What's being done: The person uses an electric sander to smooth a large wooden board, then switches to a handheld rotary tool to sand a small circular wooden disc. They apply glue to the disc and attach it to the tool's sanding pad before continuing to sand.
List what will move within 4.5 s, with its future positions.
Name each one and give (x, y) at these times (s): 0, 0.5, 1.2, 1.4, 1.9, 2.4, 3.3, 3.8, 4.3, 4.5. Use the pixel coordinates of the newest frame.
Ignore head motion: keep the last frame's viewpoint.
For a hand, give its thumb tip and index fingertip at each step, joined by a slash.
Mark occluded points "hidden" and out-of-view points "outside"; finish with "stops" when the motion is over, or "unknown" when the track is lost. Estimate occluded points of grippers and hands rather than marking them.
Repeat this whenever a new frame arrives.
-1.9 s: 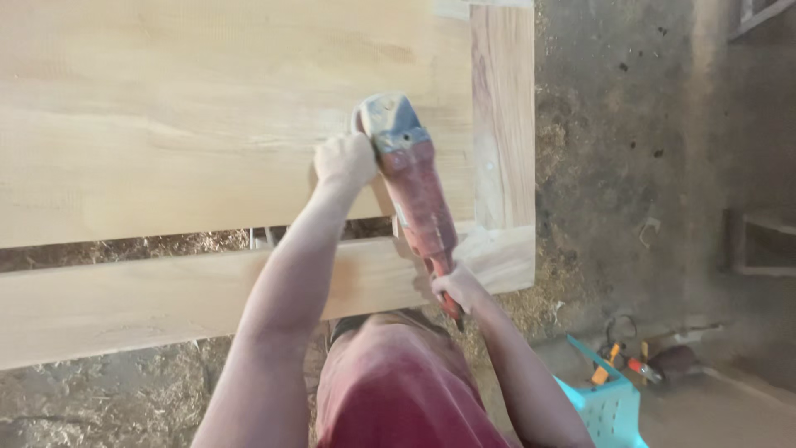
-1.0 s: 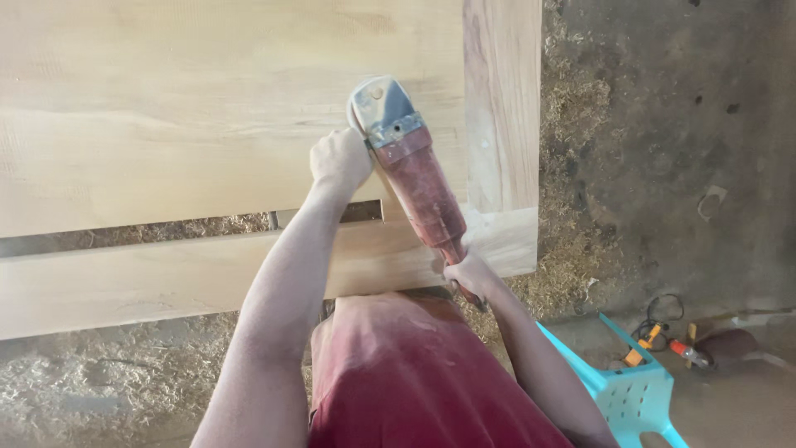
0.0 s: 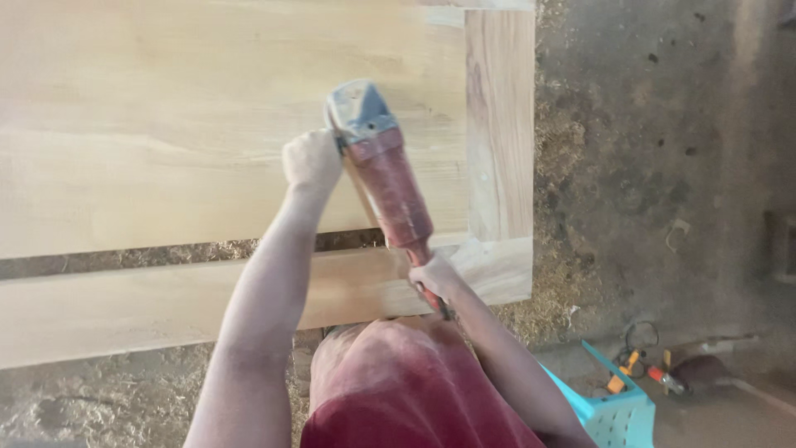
large red electric sander: (386, 180) (399, 155) (435, 126) (388, 118) (326, 116) (354, 107) (411, 122) (333, 132) (426, 168) (457, 175)
left hand: (328, 143)/(327, 151) (344, 111)/(343, 120) (382, 67)/(382, 75) (326, 63)/(328, 73) (259, 77)/(258, 83) (291, 71)/(288, 75) (355, 57)/(355, 65) (270, 79)/(270, 85) (375, 105)/(375, 112) (413, 113)/(411, 115)
right hand: (407, 275)/(410, 278) (422, 251)/(426, 255) (445, 227)/(446, 229) (409, 220)/(411, 223) (361, 221)/(367, 225) (389, 212)/(393, 216) (423, 215)/(429, 211) (368, 225)/(372, 217) (424, 259)/(428, 253) (441, 266)/(447, 258)

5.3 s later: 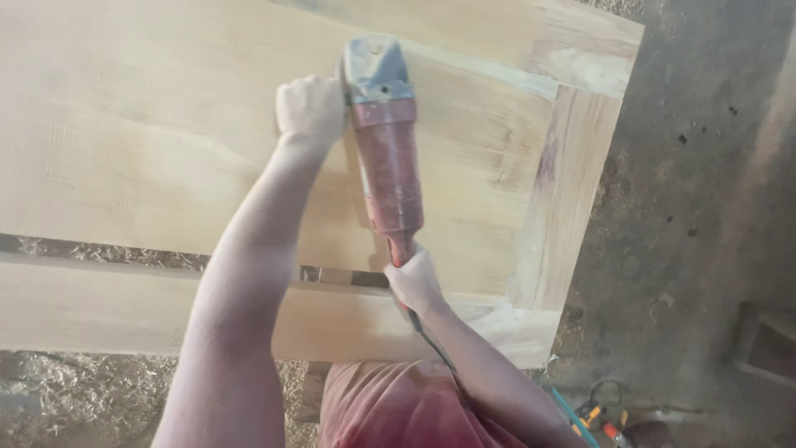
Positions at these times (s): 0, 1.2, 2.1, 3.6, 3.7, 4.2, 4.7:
large red electric sander: (388, 162) (473, 167) (462, 157) (522, 273) (513, 283) (399, 247) (490, 345)
left hand: (337, 96)/(333, 103) (434, 104)/(429, 109) (422, 85)/(418, 91) (498, 212)/(496, 215) (494, 222)/(490, 225) (366, 217)/(346, 214) (474, 307)/(465, 299)
right hand: (390, 264)/(393, 257) (468, 266)/(471, 261) (449, 258)/(451, 256) (488, 352)/(487, 359) (482, 359)/(481, 361) (422, 347)/(424, 321) (461, 441)/(471, 403)

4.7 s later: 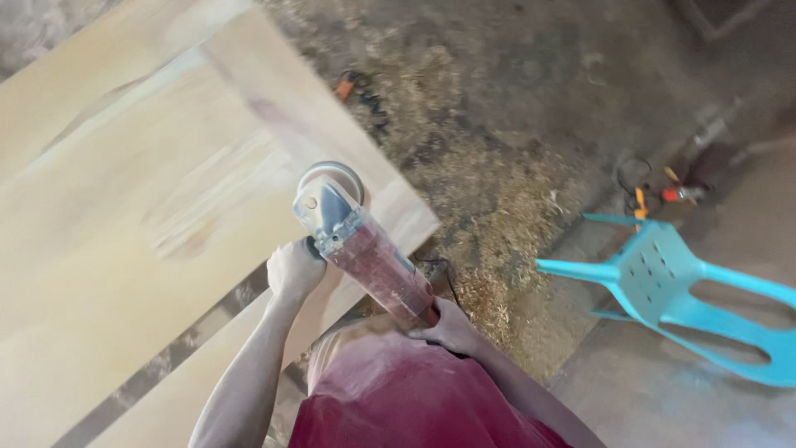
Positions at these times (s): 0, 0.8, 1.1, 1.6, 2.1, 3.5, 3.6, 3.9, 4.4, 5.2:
large red electric sander: (367, 255) (519, 212) (530, 183) (592, 114) (645, 68) (608, 103) (605, 105) (600, 95) (579, 77) (580, 73)
left hand: (319, 245)/(316, 246) (528, 189)/(515, 184) (541, 151)/(529, 148) (615, 54)/(603, 52) (683, 14)/(675, 18) (670, 4)/(664, 9) (669, 3)/(663, 8) outside outside outside
right hand: (407, 337)/(413, 304) (563, 298)/(561, 273) (578, 247)/(574, 233) (672, 158)/(636, 163) (732, 95)/(719, 102) (638, 57)/(638, 64) (640, 63)/(634, 66) (634, 49)/(631, 54) (588, 20)/(588, 25) outside/(627, 3)

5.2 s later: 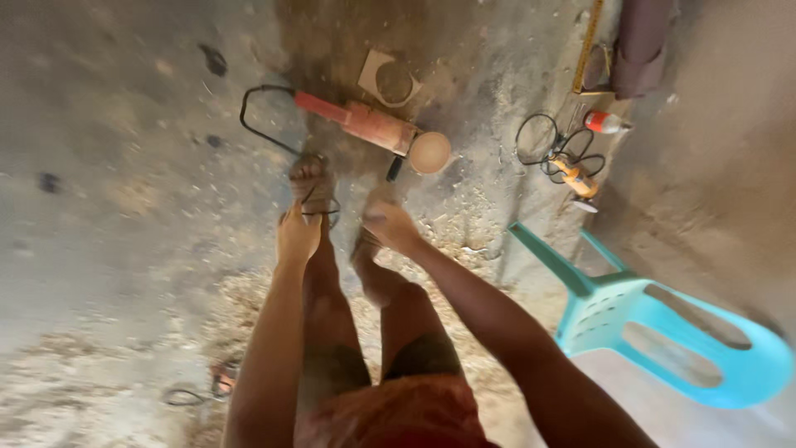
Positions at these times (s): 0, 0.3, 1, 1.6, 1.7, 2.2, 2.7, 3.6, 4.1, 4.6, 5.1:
left hand: (330, 185)/(307, 161) (388, 293)/(375, 264) (395, 311)/(374, 254) outside (57, 434)/outside outside/(5, 285) outside outside unknown
right hand: (345, 210)/(349, 202) (498, 345)/(484, 302) outside outside outside outside unknown

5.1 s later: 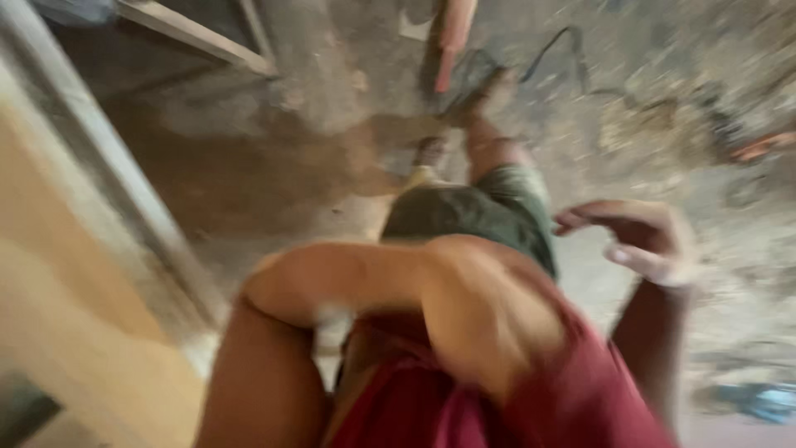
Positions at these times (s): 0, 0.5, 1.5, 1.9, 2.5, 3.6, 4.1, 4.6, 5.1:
left hand: (527, 379)/(566, 389) (425, 25)/(423, 31) outside outside outside outside outside outside outside
right hand: (611, 246)/(577, 210) (581, 85)/(591, 63) outside outside outside outside outside outside outside

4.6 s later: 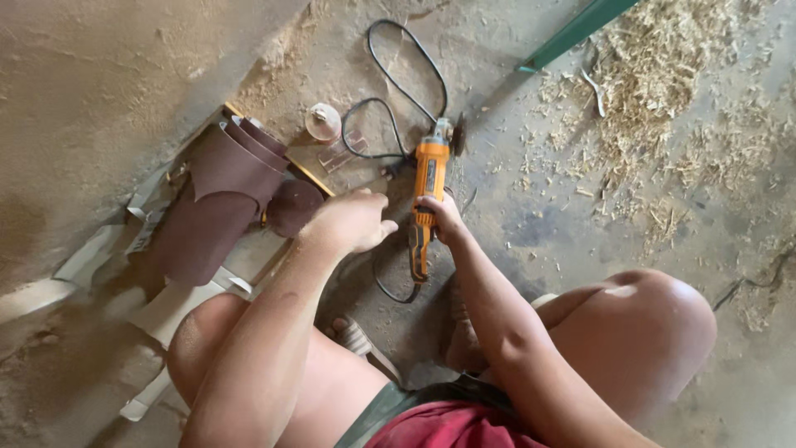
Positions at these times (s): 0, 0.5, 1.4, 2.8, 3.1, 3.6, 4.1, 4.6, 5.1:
orange angle grinder: (428, 189) (453, 184) (454, 198) stops
round sanding disc: (295, 208) (295, 208) (295, 208) (272, 236) (280, 236) (282, 243) (354, 235) (376, 185) (417, 169)
left hand: (393, 226)/(377, 210) (406, 226)/(389, 212) (234, 187)/(223, 169) (235, 192)/(227, 172) (257, 190)/(250, 169) (271, 190)/(265, 168) (332, 167)/(329, 159) (369, 194)/(366, 194) (367, 171)/(412, 145)
right hand: (412, 192)/(413, 186) (432, 186)/(468, 174) (321, 213)/(323, 193) (276, 222)/(293, 229) (289, 212)/(299, 210) (269, 229)/(294, 229) (370, 227)/(368, 223) (401, 190)/(411, 199) (457, 184)/(443, 168)

